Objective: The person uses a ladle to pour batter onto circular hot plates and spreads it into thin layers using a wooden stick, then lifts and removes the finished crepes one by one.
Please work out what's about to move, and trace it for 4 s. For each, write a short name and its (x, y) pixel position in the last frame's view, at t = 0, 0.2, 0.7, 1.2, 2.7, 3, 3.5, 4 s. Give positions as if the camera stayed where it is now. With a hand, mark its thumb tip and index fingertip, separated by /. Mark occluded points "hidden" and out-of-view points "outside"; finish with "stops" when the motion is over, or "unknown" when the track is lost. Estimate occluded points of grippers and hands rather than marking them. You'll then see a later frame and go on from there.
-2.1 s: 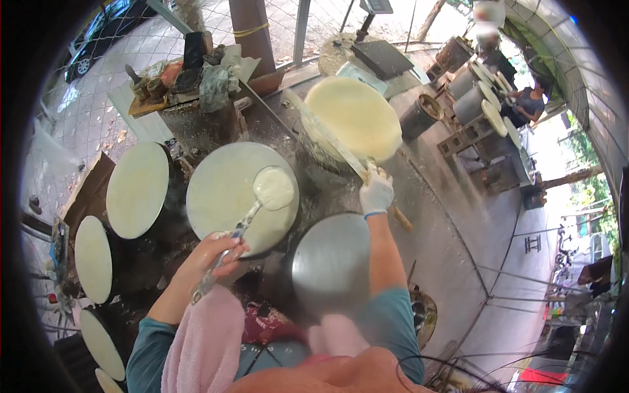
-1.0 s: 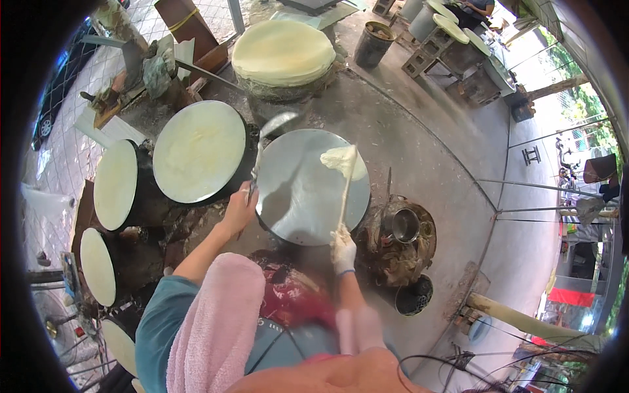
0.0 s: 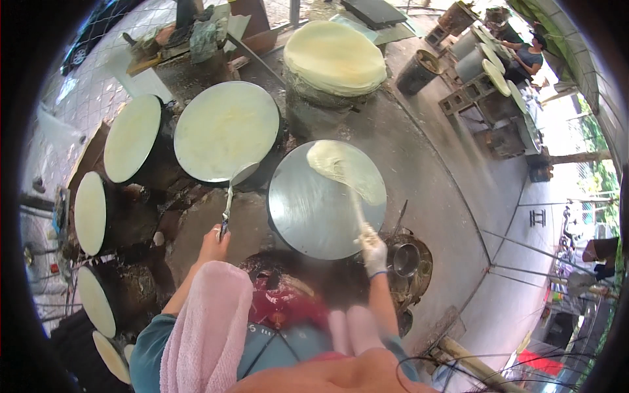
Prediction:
metal ladle: (230, 196) (230, 210) (227, 237) (260, 190) (172, 262) (180, 267) (204, 287) (203, 294)
flat wooden spreading stick: (356, 204) (338, 196) (327, 207) (357, 195) (318, 241) (320, 249) (342, 252) (361, 217)
left hand: (228, 233)/(226, 235) (232, 245)/(230, 247) (236, 266)/(232, 269) (253, 220)/(248, 218) (187, 291)/(189, 292) (197, 294)/(198, 296) (224, 309)/(225, 311) (225, 319)/(225, 319)
right hand: (359, 235)/(361, 225) (353, 233)/(352, 225) (360, 229)/(354, 221) (367, 217)/(363, 208) (312, 254)/(315, 257) (325, 263)/(325, 266) (351, 268)/(354, 269) (373, 248)/(377, 237)

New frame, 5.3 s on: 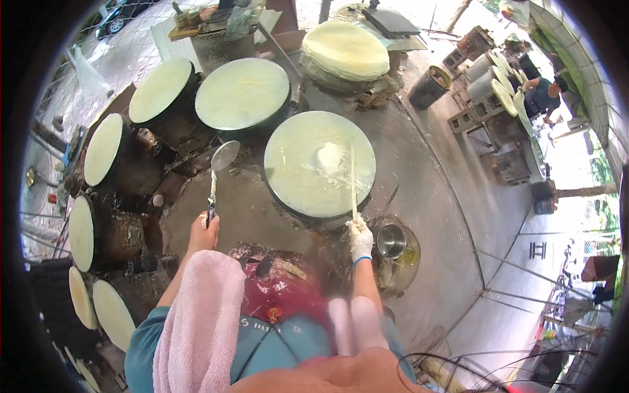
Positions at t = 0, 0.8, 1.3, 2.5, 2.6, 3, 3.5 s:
metal ladle: (213, 185) (292, 170) (270, 181) (118, 245) (107, 260) (100, 304) (135, 349)
flat wooden spreading stick: (354, 192) (326, 212) (321, 209) (195, 191) (164, 190) (107, 215) (100, 255)
left hand: (218, 215)/(216, 221) (292, 179)/(289, 183) (275, 192)/(274, 193) (121, 256)/(125, 255) (112, 265)/(114, 263) (106, 309)/(106, 303) (138, 347)/(134, 340)
right hand: (346, 222)/(348, 215) (317, 245)/(322, 237) (331, 237)/(332, 230) (218, 224)/(219, 206) (190, 211)/(188, 193) (123, 206)/(117, 198) (105, 231)/(100, 232)

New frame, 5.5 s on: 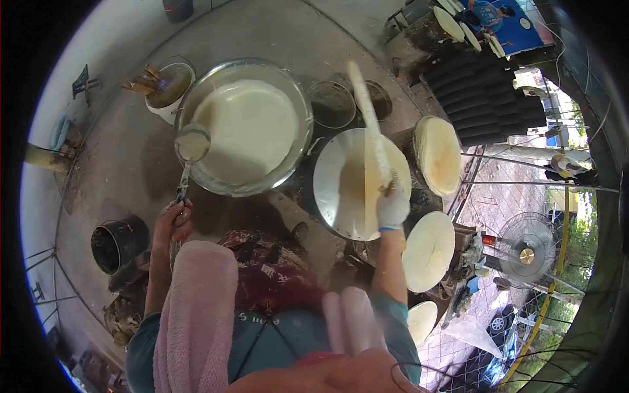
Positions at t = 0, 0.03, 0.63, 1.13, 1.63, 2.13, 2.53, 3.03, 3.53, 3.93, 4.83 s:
metal ladle: (184, 182) (185, 181) (238, 182) (258, 186) (240, 153) (257, 148) (228, 200) (190, 175) (248, 79) (352, 163) (346, 132)
flat wooden spreading stick: (375, 138) (384, 136) (529, 142) (452, 189) (451, 178) (320, 224) (244, 237) (253, 243) (333, 247) (362, 241) (369, 203)
thin round crepe: (371, 184) (376, 183) (461, 142) (431, 155) (439, 157) stops
left hand: (179, 202)/(188, 204) (180, 201)/(189, 204) (229, 199)/(241, 203) (249, 201)/(259, 203) (235, 168)/(238, 180) (244, 156)/(245, 155) (227, 200)/(225, 211) (184, 173)/(192, 185) (252, 95)/(250, 105) (352, 160)/(351, 169) (336, 158)/(329, 158)
right hand: (381, 188)/(391, 172) (392, 187)/(401, 171) (501, 157)/(505, 152) (437, 184)/(441, 187) (429, 198)/(441, 199) (292, 269)/(310, 261) (242, 282)/(247, 274) (254, 303)/(264, 290) (291, 287)/(306, 280) (330, 278)/(341, 273) (358, 229)/(360, 225)

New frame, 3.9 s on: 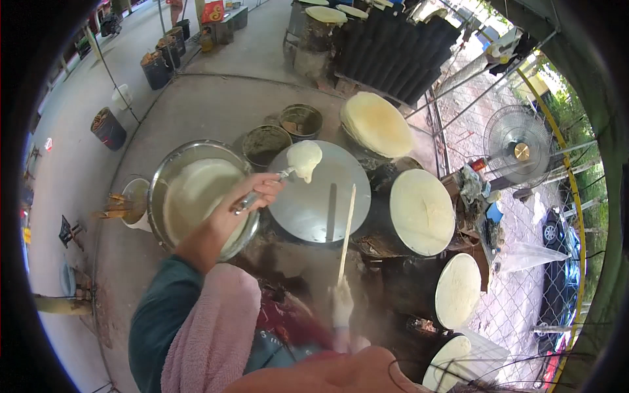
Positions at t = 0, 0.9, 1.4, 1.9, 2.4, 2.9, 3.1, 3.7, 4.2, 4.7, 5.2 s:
metal ladle: (278, 178) (271, 159) (233, 196) (235, 217) (235, 233) (229, 247) (233, 235) (260, 230) (242, 217) (188, 245) (212, 249)
flat wooden spreading stick: (347, 239) (336, 203) (332, 195) (348, 178) (324, 191) (325, 204) (325, 183) (327, 209) (301, 222) (318, 228) (322, 247)
left hand: (276, 176)/(280, 183) (275, 184)/(271, 187) (236, 221)/(233, 229) (245, 240)/(245, 249) (249, 258)/(251, 268) (246, 270)/(247, 278) (246, 254)/(245, 260) (260, 255)/(254, 255) (247, 253)/(244, 251) (197, 271)/(197, 277) (223, 277)/(223, 283)
right hand: (336, 287)/(346, 277) (340, 231)/(341, 227) (347, 228)/(346, 225) (360, 207)/(357, 201) (349, 210)/(343, 204) (356, 208)/(349, 206) (356, 196)/(349, 192) (357, 215)/(349, 211) (305, 239)/(300, 237) (311, 244)/(309, 246) (333, 253)/(336, 255)

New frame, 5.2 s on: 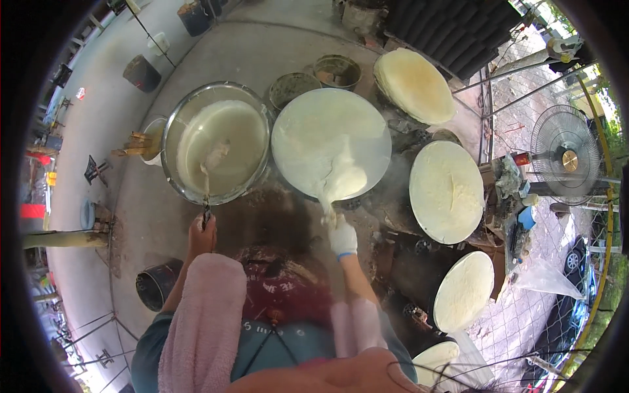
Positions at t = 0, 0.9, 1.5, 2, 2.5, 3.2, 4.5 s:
metal ladle: (206, 189) (220, 201) (303, 150) (322, 149) (291, 130) (335, 146) (345, 132)
flat wooden spreading stick: (327, 204) (370, 133) (376, 177) (349, 178) (357, 185) (422, 278) (414, 227)
left hand: (212, 218)/(211, 225) (225, 235)/(223, 243) (306, 161)/(302, 169) (325, 157)/(324, 162) (275, 132)/(276, 141) (325, 146)/(325, 159) (332, 131)/(340, 138)
right hand: (338, 213)/(341, 216) (370, 140)/(386, 136) (374, 207)/(373, 202) (340, 216)/(343, 209) (342, 208)/(341, 207) (391, 299)/(405, 299) (407, 261)/(417, 253)

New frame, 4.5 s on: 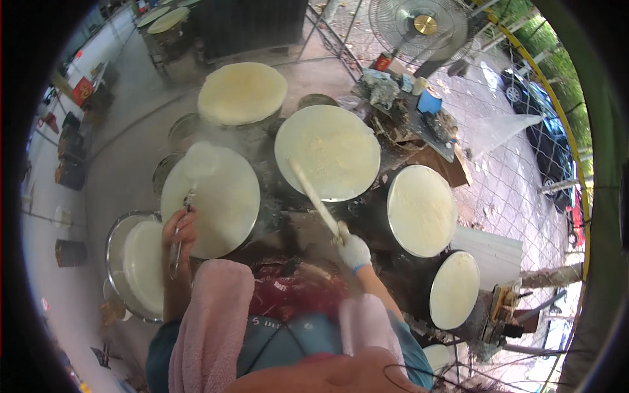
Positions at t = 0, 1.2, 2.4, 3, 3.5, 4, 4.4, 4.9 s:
metal ladle: (189, 201) (179, 255) (144, 278) (135, 290) (144, 300) (154, 310) (144, 301) (150, 223)
flat wooden spreading stick: (320, 206) (363, 112) (331, 77) (290, 19) (208, 65) (210, 120) (175, 125) (296, 157)
thin round crepe: (327, 152) (327, 153) (317, 142) (302, 116) (226, 36) (233, 91) (230, 95) (230, 95)
left hand: (181, 209)/(189, 210) (174, 274)/(183, 261) (145, 294)/(148, 284) (140, 305)/(142, 297) (150, 316)/(151, 305) (162, 327)/(161, 315) (151, 317)/(152, 307) (165, 236)/(171, 238)
right hand: (338, 237)/(343, 223) (365, 144)/(366, 131) (355, 126)/(351, 111) (330, 59)/(321, 43) (230, 55)/(228, 55) (218, 114)/(218, 111) (202, 128)/(196, 115) (316, 207)/(319, 190)

